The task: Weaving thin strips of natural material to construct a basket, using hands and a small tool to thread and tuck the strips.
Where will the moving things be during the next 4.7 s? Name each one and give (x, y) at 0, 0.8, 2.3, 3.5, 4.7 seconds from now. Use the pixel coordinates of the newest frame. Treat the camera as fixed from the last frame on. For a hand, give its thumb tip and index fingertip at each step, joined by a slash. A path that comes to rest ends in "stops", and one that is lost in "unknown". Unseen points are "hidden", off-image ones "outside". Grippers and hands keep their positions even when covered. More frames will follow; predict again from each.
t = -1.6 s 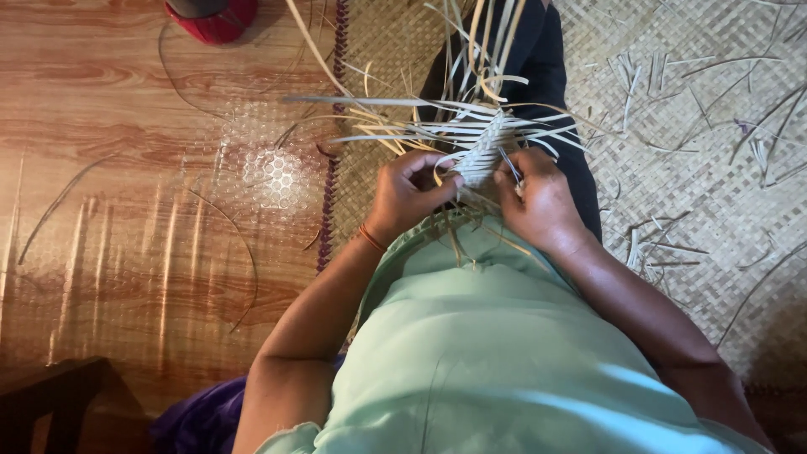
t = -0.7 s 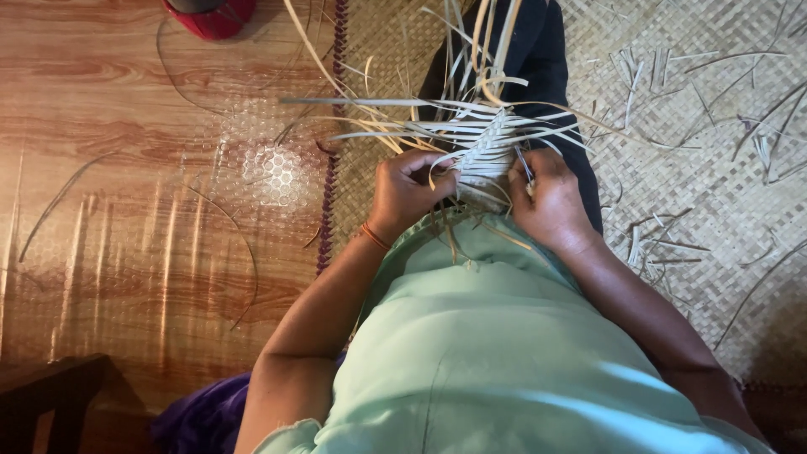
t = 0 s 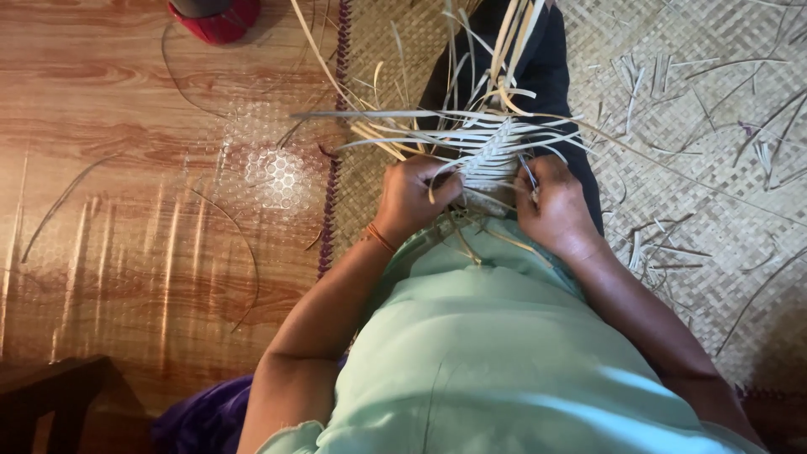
partly woven straw basket: (489, 164) (489, 166) (468, 171) (460, 172) (469, 178)
small metal weaving tool: (530, 175) (535, 172) hidden (471, 169) (459, 167)
left hand: (461, 182)/(454, 172) (458, 184)/(450, 196) (454, 170)/(446, 155) (438, 155)/(442, 155) (462, 181)/(452, 150)
right hand: (518, 184)/(520, 180) (518, 183)/(522, 176) (476, 189)/(480, 185) (462, 197)/(476, 172) (465, 172)/(462, 170)

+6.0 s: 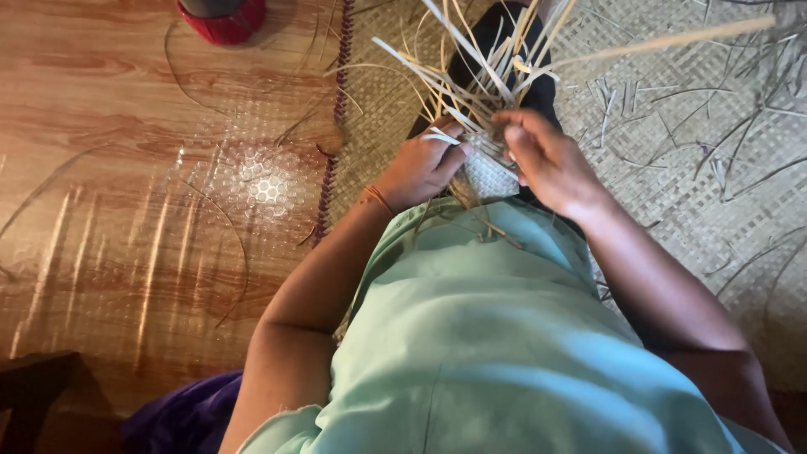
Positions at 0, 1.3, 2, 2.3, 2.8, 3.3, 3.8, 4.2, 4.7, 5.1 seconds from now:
left hand: (469, 149)/(467, 138) (457, 140)/(464, 139) (458, 137)/(463, 141) (465, 136)/(468, 144) (459, 138)/(463, 140) (461, 139)/(465, 145) (475, 167)/(470, 116) (447, 154)/(455, 149) (471, 158)/(480, 148) (466, 177)/(470, 174)
right hand: (512, 129)/(497, 123) (518, 170)/(498, 161) (508, 163)/(486, 163) (516, 170)/(493, 165) (506, 169)/(489, 166) (504, 161)/(494, 166) (491, 157)/(493, 156) stops

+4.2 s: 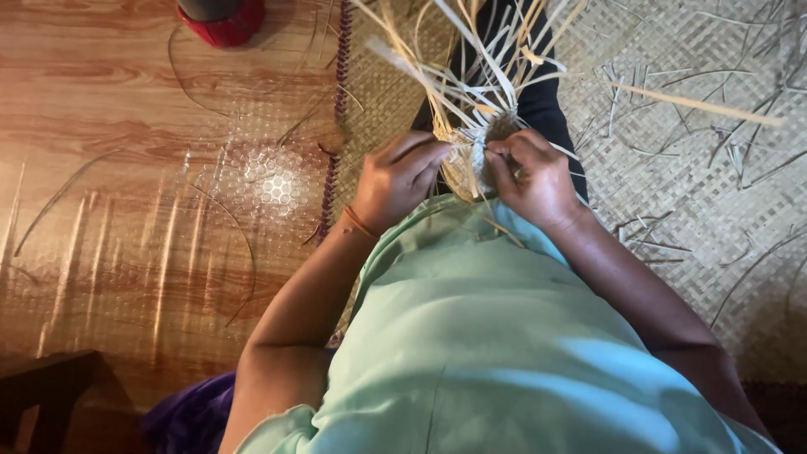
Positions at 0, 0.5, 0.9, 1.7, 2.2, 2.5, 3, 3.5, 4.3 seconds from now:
left hand: (443, 152)/(451, 147) (467, 156)/(476, 145) (463, 175)/(466, 173) (474, 163)/(482, 152) (462, 127)/(456, 95) (454, 114)/(463, 116) (432, 114)/(443, 103) (468, 123)/(474, 113) (452, 119)/(462, 114)
right hand: (493, 151)/(494, 150) (492, 153)/(492, 153) (491, 153)/(489, 149) (484, 161)/(492, 148) (480, 161)/(492, 150) (482, 159)/(490, 151) (481, 158)/(488, 151) (489, 160)/(492, 151) (488, 165)/(491, 157)

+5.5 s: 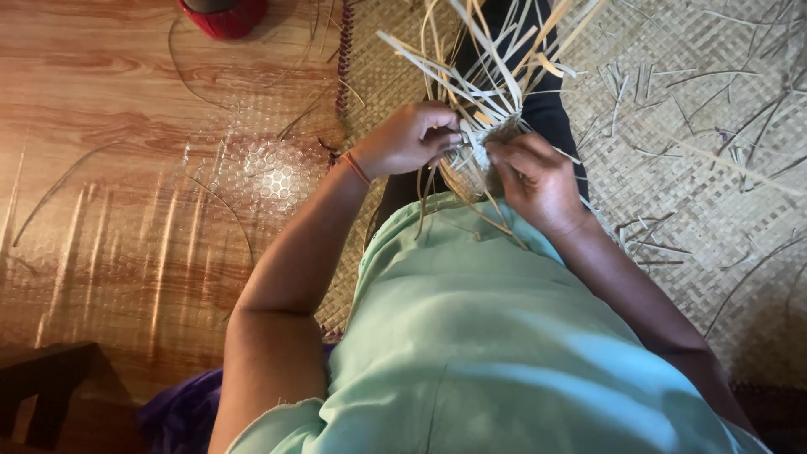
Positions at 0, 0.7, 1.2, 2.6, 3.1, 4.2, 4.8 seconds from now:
left hand: (452, 137)/(456, 137) (456, 139)/(463, 136) (470, 145)/(472, 132) (472, 142)/(458, 138) (472, 132)/(466, 137) (459, 142)/(464, 137) (461, 141)/(464, 144)
right hand: (496, 153)/(488, 151) (520, 160)/(492, 153) (518, 156)/(502, 145) (514, 156)/(495, 157) (533, 156)/(504, 151) (544, 168)/(522, 158) (574, 179)/(550, 166)

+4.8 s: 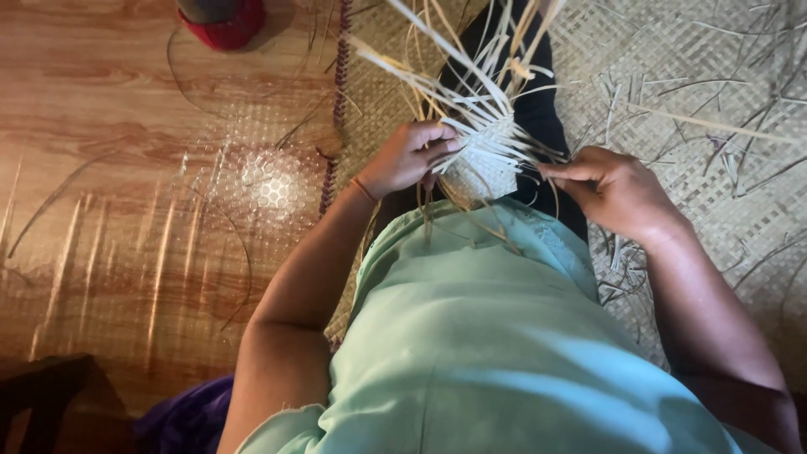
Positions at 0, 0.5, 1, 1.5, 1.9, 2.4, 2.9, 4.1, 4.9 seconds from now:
partly woven straw basket: (483, 161) (481, 154) (481, 162) (487, 159) (486, 168) (474, 172) (471, 173) (469, 164) (465, 157)
small metal weaving tool: hidden (581, 158) (514, 146) (519, 142) (511, 149) (501, 157) (497, 162) (498, 172) (493, 178)
left hand: (456, 148)/(459, 151) (453, 142)/(456, 141) (465, 156)/(469, 127) (468, 146)/(463, 138) (463, 155)/(459, 145) (452, 159)/(453, 149) (442, 159)/(436, 149) (433, 157)/(427, 140) (428, 171)/(424, 155)
right hand: (567, 184)/(544, 171) (586, 174)/(577, 147) (500, 160)/(503, 149) (501, 157)/(506, 148) (505, 168)/(509, 156) (493, 174)/(490, 162) (489, 178)/(485, 169) (488, 183)/(488, 176) (485, 189)/(487, 182)

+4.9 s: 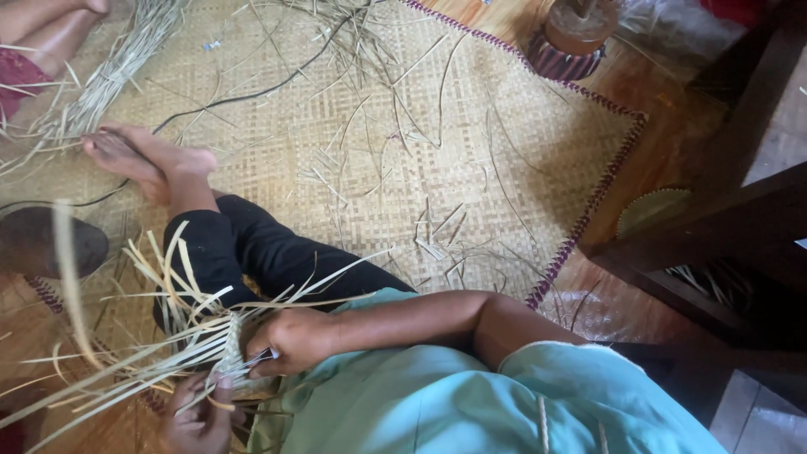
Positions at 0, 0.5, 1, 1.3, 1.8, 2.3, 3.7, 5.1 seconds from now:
partly woven straw basket: (235, 357) (238, 349) (238, 350) (241, 348) (241, 346) (242, 344) (243, 341) (246, 332)
small metal weaving tool: (261, 358) (262, 355) (262, 356) (264, 353) (264, 352) (263, 354) (262, 353) (270, 340)
left hand: (227, 388)/(214, 378) (229, 380)/(223, 369) (230, 383)/(224, 373) (233, 381)/(225, 372) (231, 379)/(228, 374) (236, 376)/(232, 371) (241, 369)/(241, 362) (234, 370)/(232, 364)
right hand: (262, 374)/(260, 365) (263, 369)/(259, 363) (263, 370)/(258, 364) (265, 367)/(262, 361) (264, 368)/(261, 362) (266, 368)/(262, 362) (269, 363)/(261, 358) (270, 356)/(265, 346)

